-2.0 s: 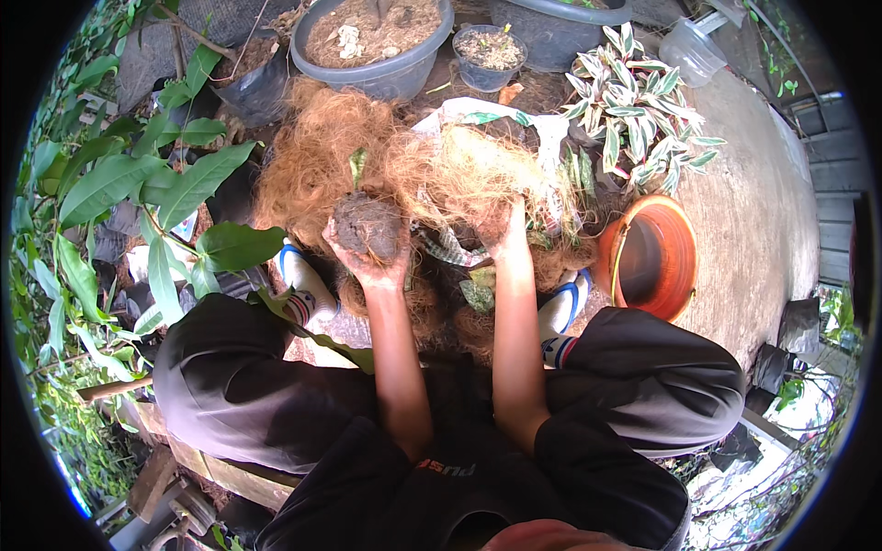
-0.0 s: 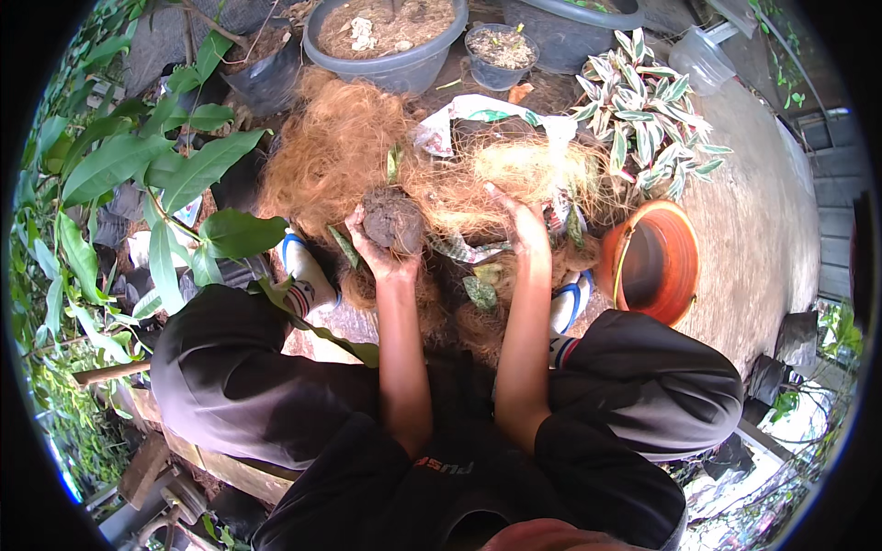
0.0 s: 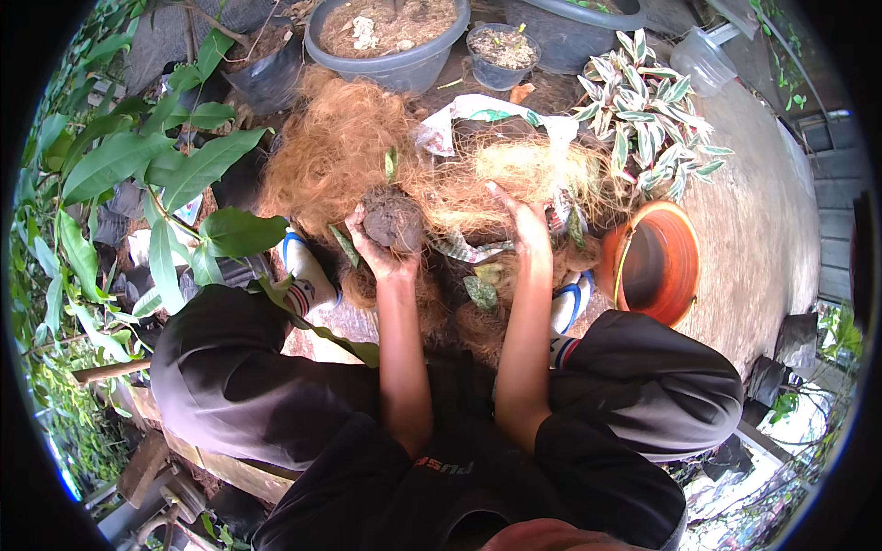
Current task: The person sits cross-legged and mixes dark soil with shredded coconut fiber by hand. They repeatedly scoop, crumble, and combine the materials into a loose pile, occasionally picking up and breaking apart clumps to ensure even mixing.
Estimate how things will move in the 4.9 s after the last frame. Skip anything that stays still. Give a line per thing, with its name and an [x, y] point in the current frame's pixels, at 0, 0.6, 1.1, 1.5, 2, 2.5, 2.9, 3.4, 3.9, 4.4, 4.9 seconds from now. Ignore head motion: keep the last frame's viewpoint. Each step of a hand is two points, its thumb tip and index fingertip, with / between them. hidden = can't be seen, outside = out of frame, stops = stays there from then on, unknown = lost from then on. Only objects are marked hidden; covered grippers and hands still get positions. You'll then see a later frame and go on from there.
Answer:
soil ball with leaf sprout: [393, 220] [383, 217] [416, 194] [454, 187] [492, 178] [450, 186] [398, 203] [409, 208] [410, 214] [410, 199] [437, 201]
wad of coconut fiber: [503, 179] [461, 180] [492, 186] [515, 194] [534, 198] [493, 187] [455, 170] [456, 173] [420, 199] [461, 174] [476, 176]
left hand: [356, 210]/[375, 194] [368, 202]/[359, 199] [382, 195]/[369, 176] [388, 191]/[389, 186] [388, 194]/[384, 188] [414, 208]/[429, 198] [348, 227]/[358, 192] [375, 201]/[385, 187] [387, 201]/[384, 192] [366, 204]/[374, 182] [402, 189]/[412, 181]
right hand: [488, 189]/[498, 179] [441, 190]/[440, 178] [447, 183]/[444, 172] [481, 177]/[465, 171] [525, 173]/[507, 159] [483, 175]/[463, 166] [430, 177]/[429, 169] [446, 186]/[442, 174] [412, 205]/[411, 180] [453, 178]/[440, 165] [487, 176]/[461, 159]

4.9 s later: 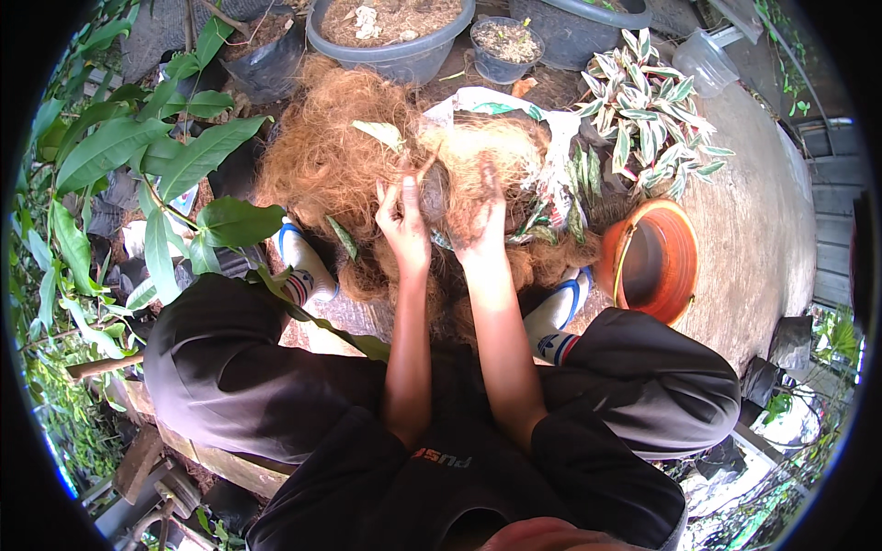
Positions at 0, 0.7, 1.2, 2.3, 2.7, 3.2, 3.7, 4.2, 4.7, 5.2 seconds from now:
soil ball with leaf sprout: [438, 193] [427, 193] [472, 196] [568, 195] [457, 200] [445, 193] [466, 191] [441, 182] [430, 183] [439, 213]
wad of coconut fiber: [478, 168] [416, 179] [471, 182] [571, 190] [474, 181] [450, 185] [466, 184] [450, 178] [430, 179] [439, 210]
left hand: [404, 180]/[412, 172] [378, 209]/[399, 180] [369, 171]/[373, 169] [381, 186]/[329, 181] [476, 198]/[443, 171] [453, 198]/[433, 168] [453, 184]/[416, 160] [462, 198]/[429, 167] [435, 198]/[391, 175] [446, 205]/[427, 184]
right hand: [489, 169]/[463, 151] [419, 186]/[435, 146] [496, 175]/[483, 172] [607, 187]/[567, 145] [485, 171]/[467, 159] [443, 175]/[438, 156] [498, 167]/[466, 156] [477, 162]/[457, 148] [419, 178]/[439, 149] [449, 181]/[444, 182]

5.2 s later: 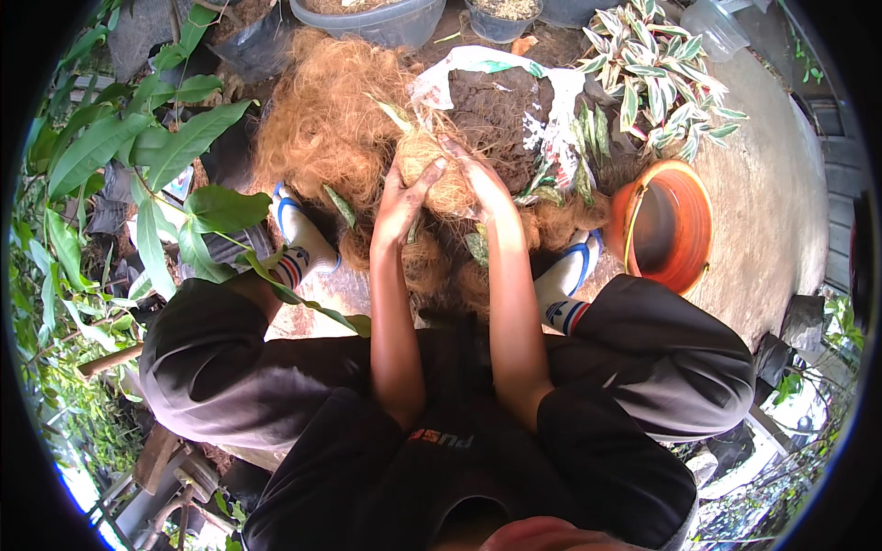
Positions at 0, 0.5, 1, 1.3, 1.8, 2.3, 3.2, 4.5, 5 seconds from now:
soil ball with leaf sprout: [436, 174] [441, 200] [425, 225] [436, 238] [435, 229] stops
wad of coconut fiber: [436, 171] [441, 200] [425, 225] [436, 238] [435, 229] stops
left hand: [444, 165]/[424, 145] [465, 204]/[411, 195] [442, 230]/[393, 225] [411, 218]/[396, 224] [415, 129]/[416, 115] [455, 145]/[457, 138] [472, 194]/[471, 170] [458, 87]/[455, 68] [501, 85]/[477, 73]
right hand: [447, 141]/[443, 143] [443, 191]/[456, 180] [420, 204]/[411, 203] [426, 190]/[407, 191] [506, 142]/[505, 135] [526, 137]/[523, 135] [461, 160]/[481, 121] [511, 92]/[533, 80] [500, 90]/[505, 76]

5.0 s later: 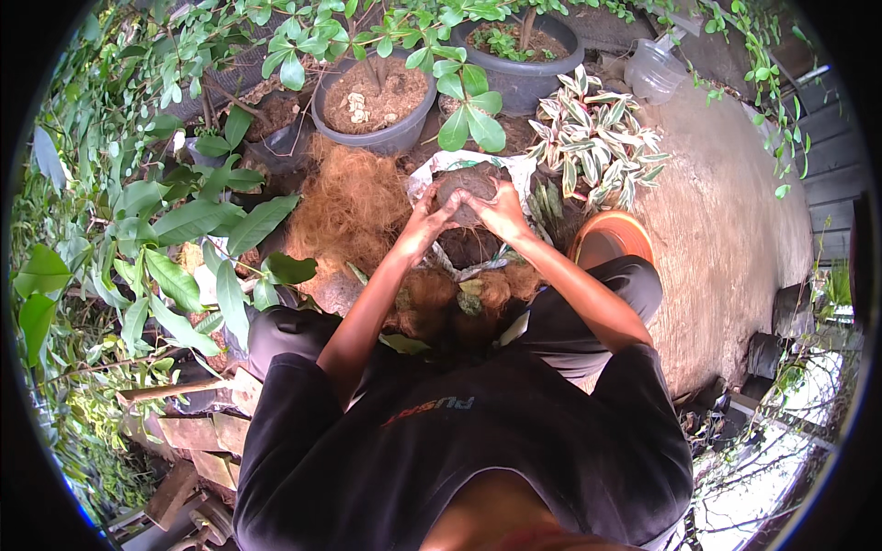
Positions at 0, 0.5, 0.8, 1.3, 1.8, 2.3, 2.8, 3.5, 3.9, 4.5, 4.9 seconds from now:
clump of dark soil: [466, 194] [452, 205] [431, 220] [411, 204] [423, 224] [423, 230] [423, 225] [416, 235] [414, 239] [429, 203] [444, 224]
left hand: [458, 194]/[446, 181] [459, 216]/[459, 196] [447, 208]/[449, 186] [404, 183]/[413, 182] [423, 198]/[432, 203] [431, 202]/[434, 202] [417, 198]/[428, 206] [394, 204]/[426, 215] [401, 204]/[411, 213] [440, 193]/[440, 183] [449, 197]/[461, 201]
right hand: [459, 194]/[463, 182] [480, 187]/[499, 201] [499, 169]/[492, 169] [521, 165]/[525, 181] [515, 204]/[526, 205] [504, 241]/[513, 232] [529, 223]/[542, 206] [530, 221]/[539, 218] [530, 199]/[537, 194] [489, 169]/[485, 165] [481, 172]/[477, 169]

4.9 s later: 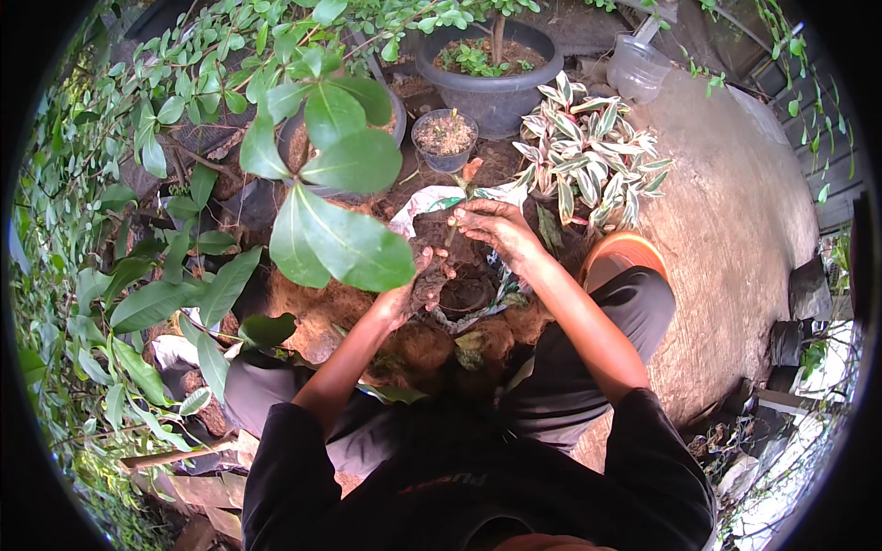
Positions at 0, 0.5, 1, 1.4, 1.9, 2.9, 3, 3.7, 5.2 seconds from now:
clump of dark soil: [427, 281] [427, 287] [430, 276] [432, 267] [440, 275] [403, 272] [402, 272] [398, 266] [403, 300]
small leafy plant cutting: [456, 214] [449, 215] [443, 217] [438, 218] [449, 241] [401, 216] [399, 215] [387, 210] [383, 244]
left hand: [429, 250]/[446, 251] [413, 251]/[447, 254] [434, 268]/[440, 258] [441, 267]/[424, 242] [465, 295]/[447, 246] [395, 241]/[407, 244] [393, 242]/[404, 245] [391, 238]/[397, 244] [398, 271]/[425, 257]
right hand: [464, 216]/[459, 212] [443, 241]/[442, 239] [460, 237]/[435, 249] [445, 242]/[423, 242] [452, 248]/[434, 253] [463, 238]/[478, 231] [464, 245]/[481, 233] [449, 281]/[477, 253] [502, 217]/[488, 227]

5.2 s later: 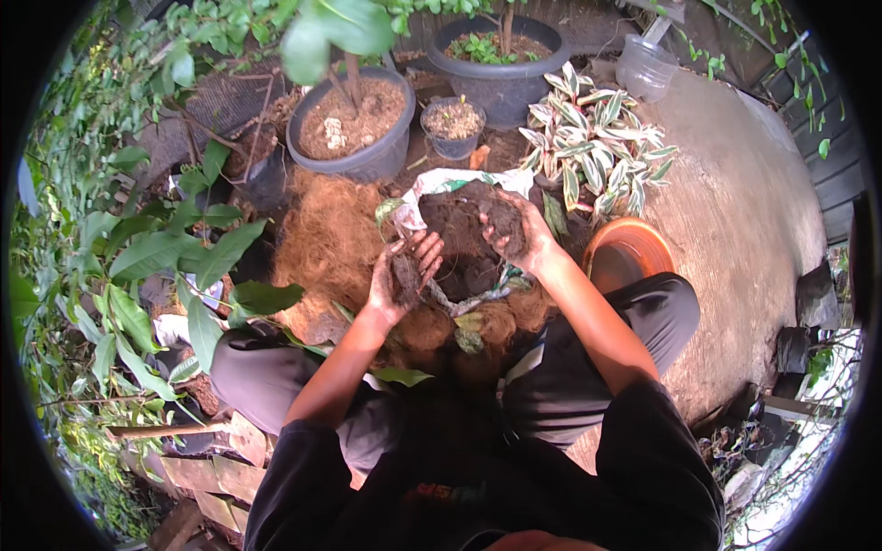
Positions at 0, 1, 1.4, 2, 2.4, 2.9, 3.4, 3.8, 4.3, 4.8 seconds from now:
clump of dark soil: [405, 273] [438, 249] [453, 257] [410, 245] [431, 244] [441, 266] [441, 245] [439, 261] [443, 257] [447, 247]
small leafy plant cutting: [389, 215] [441, 218] [461, 194] [386, 207] [414, 199] [437, 203] [462, 208] [459, 209] [470, 208] [481, 208]
left hand: [402, 242]/[429, 232] [395, 260]/[433, 251] [387, 242]/[429, 232] [431, 238]/[414, 230] [443, 253]/[434, 233] [445, 252]/[407, 218] [440, 227]/[401, 197] [417, 236]/[397, 211] [420, 227]/[402, 208] [438, 229]/[425, 225]
right hand: [507, 193]/[493, 203] [414, 247]/[448, 230] [435, 234]/[442, 240] [458, 189]/[423, 227] [442, 206]/[436, 214] [433, 239]/[424, 248] [439, 209]/[415, 225] [433, 235]/[419, 236] [443, 232]/[422, 241] [455, 211]/[441, 226]

